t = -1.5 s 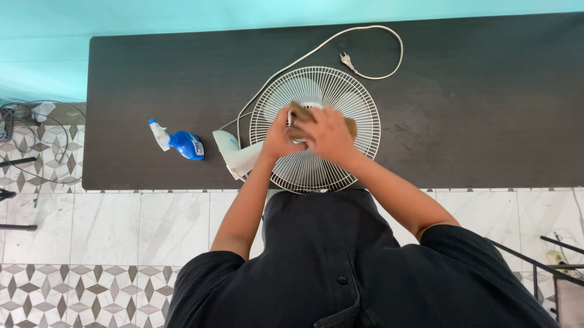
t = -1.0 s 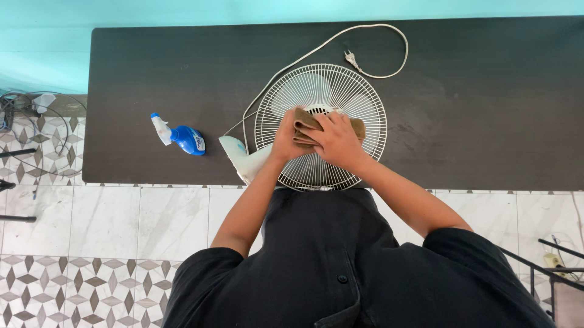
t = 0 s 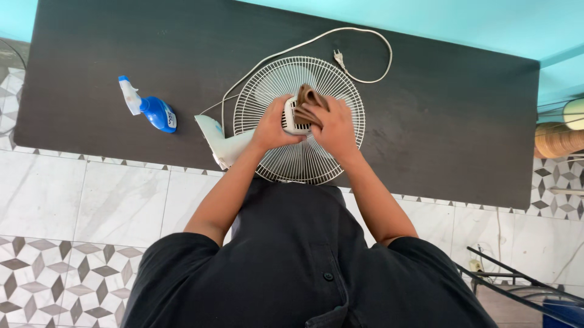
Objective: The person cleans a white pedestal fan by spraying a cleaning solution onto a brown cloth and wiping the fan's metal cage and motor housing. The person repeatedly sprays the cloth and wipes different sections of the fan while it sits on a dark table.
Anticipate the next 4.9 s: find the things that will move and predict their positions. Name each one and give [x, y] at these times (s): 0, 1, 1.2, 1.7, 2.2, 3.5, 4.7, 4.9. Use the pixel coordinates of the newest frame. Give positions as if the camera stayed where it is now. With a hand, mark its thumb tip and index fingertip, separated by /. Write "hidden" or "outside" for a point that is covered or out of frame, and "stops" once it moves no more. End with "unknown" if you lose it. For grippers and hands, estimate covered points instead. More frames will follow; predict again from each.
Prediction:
brown cloth: [310, 107] [313, 118] [318, 117] [330, 115] [337, 128] [328, 146] [338, 139] [332, 113]
left hand: [303, 139]/[291, 97] [308, 141]/[299, 98] [308, 142]/[301, 99] stops
right hand: [312, 127]/[303, 106] [316, 137]/[309, 115] [320, 137]/[314, 115] [328, 131]/[324, 109] [338, 129]/[350, 112] [334, 145]/[342, 129] [329, 142]/[344, 122] [327, 135]/[331, 111]

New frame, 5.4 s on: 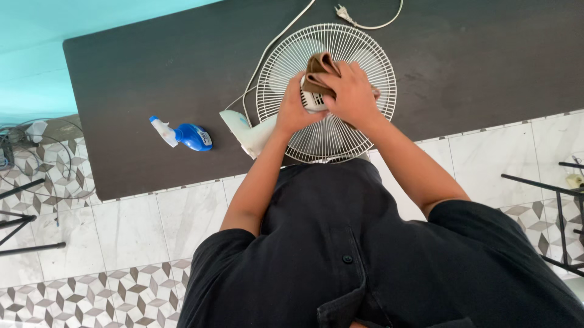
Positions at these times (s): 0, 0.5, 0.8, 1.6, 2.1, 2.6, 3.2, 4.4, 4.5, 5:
right hand: [325, 98]/[314, 77] [321, 98]/[311, 81] [325, 98]/[316, 80] [326, 94]/[320, 77] [327, 95]/[321, 75] [328, 94]/[322, 75] [328, 102]/[322, 82] [332, 95]/[325, 73] stops

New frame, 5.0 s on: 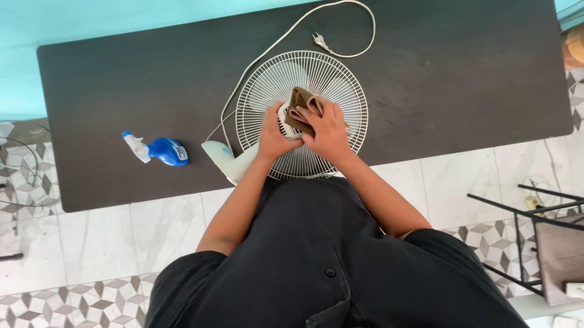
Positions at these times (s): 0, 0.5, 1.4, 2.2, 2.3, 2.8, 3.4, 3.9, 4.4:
brown cloth: [305, 109] [299, 117] [298, 133] [300, 132] [299, 133] [298, 131] [303, 120] [302, 117] [306, 126]
right hand: [306, 132]/[299, 108] [303, 137]/[292, 118] [296, 143]/[286, 134] [301, 150]/[290, 133] [301, 149]/[291, 133] [301, 148]/[291, 133] [308, 139]/[297, 122] [306, 135]/[294, 119] [311, 140]/[297, 127]

